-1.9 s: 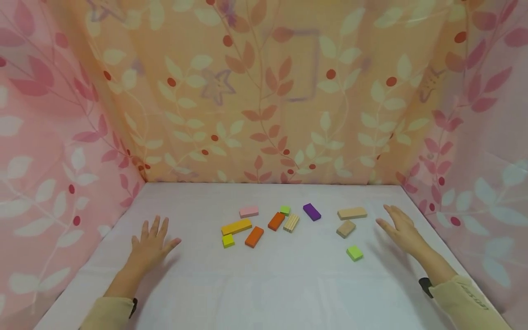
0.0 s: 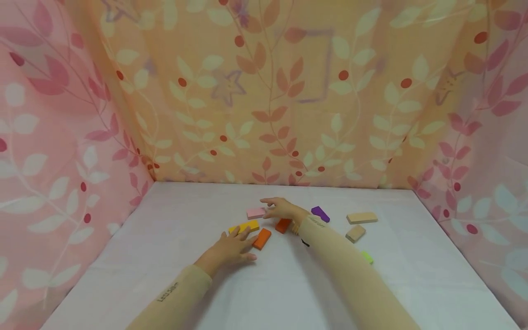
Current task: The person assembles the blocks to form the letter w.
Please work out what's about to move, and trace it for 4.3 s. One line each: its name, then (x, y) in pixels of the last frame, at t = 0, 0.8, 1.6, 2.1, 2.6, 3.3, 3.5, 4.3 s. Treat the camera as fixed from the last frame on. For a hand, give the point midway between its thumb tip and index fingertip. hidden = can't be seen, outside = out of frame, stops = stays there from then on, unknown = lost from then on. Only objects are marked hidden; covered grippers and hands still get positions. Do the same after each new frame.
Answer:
pink rectangular block: (256, 213) (260, 212) (280, 242) (278, 242) stops
long yellow block: (244, 227) (244, 227) (244, 227) (247, 227) (242, 226) (230, 226) (227, 227) (228, 240)
right hand: (260, 210) (263, 212) (278, 233) stops

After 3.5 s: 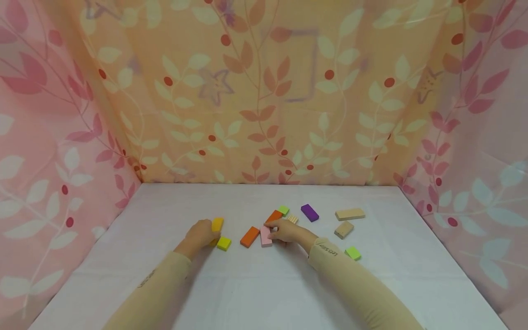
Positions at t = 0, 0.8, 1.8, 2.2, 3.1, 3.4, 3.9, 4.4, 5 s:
long yellow block: (216, 227) (217, 240) (258, 255) (268, 263) (272, 262) stops
small yellow square block: (224, 244) (224, 244) (224, 244) (224, 244) (224, 244) (224, 244) (224, 243) (224, 242) (235, 237)
left hand: (212, 235) (211, 252) (262, 265) (269, 272) (265, 262) (251, 253) (242, 250) (222, 246) (233, 245)
right hand: (264, 233) (265, 234) (264, 234) (263, 234) (265, 238) (264, 245) (263, 244) (263, 243) (268, 231)

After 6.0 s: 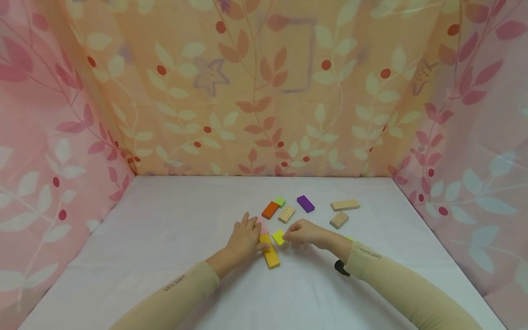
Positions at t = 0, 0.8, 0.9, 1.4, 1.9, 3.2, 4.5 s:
small yellow square block: (280, 237) (285, 258) (286, 261) (287, 266) stops
left hand: (264, 239) (264, 242) (264, 242) (264, 242) (264, 244) (267, 248) (271, 261)
right hand: (283, 242) (286, 258) (287, 260) (288, 264) (286, 267) (286, 269) (243, 222)

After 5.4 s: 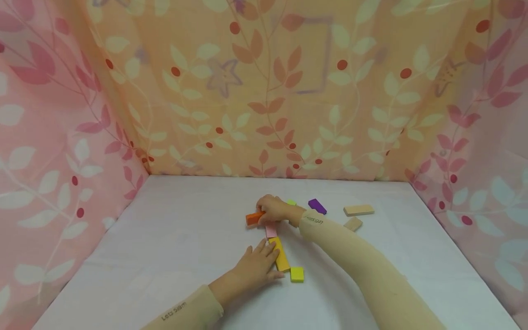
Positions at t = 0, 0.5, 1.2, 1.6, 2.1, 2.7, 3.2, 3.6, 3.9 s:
orange rectangular block: (255, 218) (291, 204) (316, 238) (314, 254) (313, 257) stops
left hand: (281, 266) (276, 237) stops
right hand: (257, 220) (291, 207) (314, 230) (311, 244) (310, 254) (308, 254) (307, 253) (305, 233) (297, 215)

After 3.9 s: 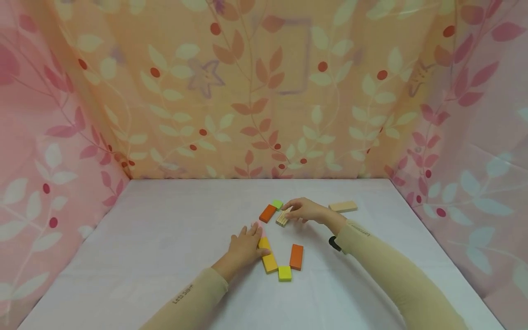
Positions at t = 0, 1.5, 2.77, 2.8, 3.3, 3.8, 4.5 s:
orange rectangular block: (267, 214) (268, 209) (298, 216) (298, 216) (300, 231) (299, 234) (299, 235)
right hand: (283, 214) (272, 212) (297, 208) (298, 208) (299, 224) (297, 232) (298, 234)

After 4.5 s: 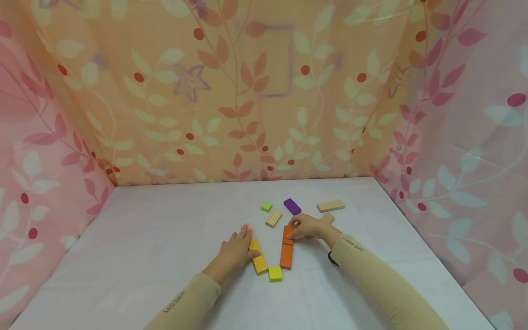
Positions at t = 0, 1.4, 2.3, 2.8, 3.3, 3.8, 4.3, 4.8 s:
small green square block: (266, 207) (266, 207) (266, 207) (266, 205) (271, 203) (293, 212) (296, 220) (297, 222)
left hand: (254, 243) (254, 244) (254, 245) (254, 244) (254, 244) (267, 243) (292, 251) unknown
right hand: (287, 234) (286, 218) (265, 205) (266, 207) (272, 203) (291, 212) (294, 222) (295, 225)

